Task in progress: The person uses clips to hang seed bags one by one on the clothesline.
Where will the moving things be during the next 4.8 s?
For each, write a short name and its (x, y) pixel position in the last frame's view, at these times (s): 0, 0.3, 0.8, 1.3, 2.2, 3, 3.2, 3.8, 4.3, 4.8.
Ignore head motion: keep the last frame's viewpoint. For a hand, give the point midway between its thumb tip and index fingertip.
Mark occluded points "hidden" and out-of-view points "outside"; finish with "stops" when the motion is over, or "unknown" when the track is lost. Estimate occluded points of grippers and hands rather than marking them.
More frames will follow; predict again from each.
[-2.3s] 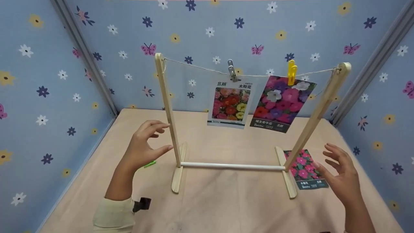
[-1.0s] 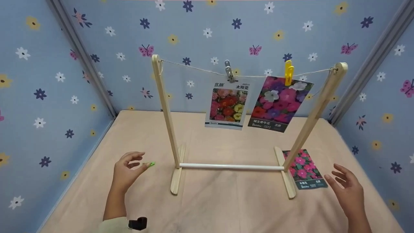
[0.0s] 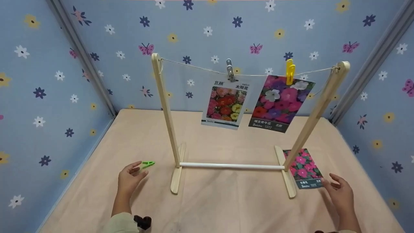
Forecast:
green clothespin: (148, 164) (148, 164) (150, 164) (154, 165) (152, 167) (153, 168) (153, 168) (155, 166) (157, 161) (160, 156)
dark green seed packet with pink flowers: (304, 169) (304, 169) (305, 169) (307, 169) (316, 171) (328, 171) (328, 170) (331, 167) (333, 165) (331, 160)
left hand: (140, 164) (140, 164) (142, 163) (146, 163) (145, 165) (145, 166) (146, 167) (147, 164) (149, 160) (153, 154)
right hand: (322, 172) (320, 173) (313, 175) (315, 176) (329, 178) (341, 181) (340, 180) (339, 178) (339, 176) (337, 171)

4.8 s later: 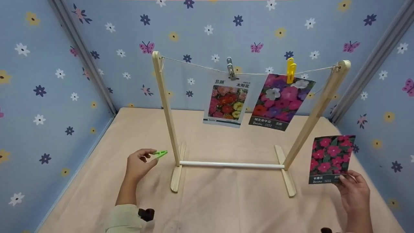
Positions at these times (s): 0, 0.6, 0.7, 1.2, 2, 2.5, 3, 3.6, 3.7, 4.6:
green clothespin: (160, 154) (166, 146) (166, 144) (168, 136) (172, 118) (170, 98) (169, 73) (172, 58) (172, 57) (175, 61)
dark green seed packet with pink flowers: (331, 159) (316, 155) (313, 155) (289, 157) (264, 153) (251, 147) (236, 136) (216, 123) (211, 118) (196, 96)
left hand: (153, 153) (157, 144) (157, 143) (159, 134) (163, 116) (161, 96) (160, 69) (163, 49) (163, 49) (166, 52)
right hand: (337, 170) (323, 165) (320, 165) (300, 166) (276, 157) (264, 152) (252, 144) (234, 131) (231, 128) (213, 112)

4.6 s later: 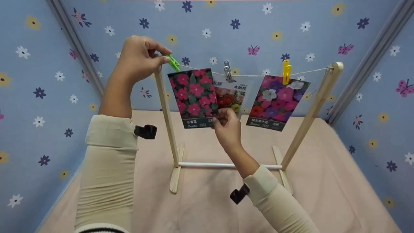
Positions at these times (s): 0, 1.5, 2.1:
dark green seed packet with pink flowers: (195, 98) (188, 93) (186, 91)

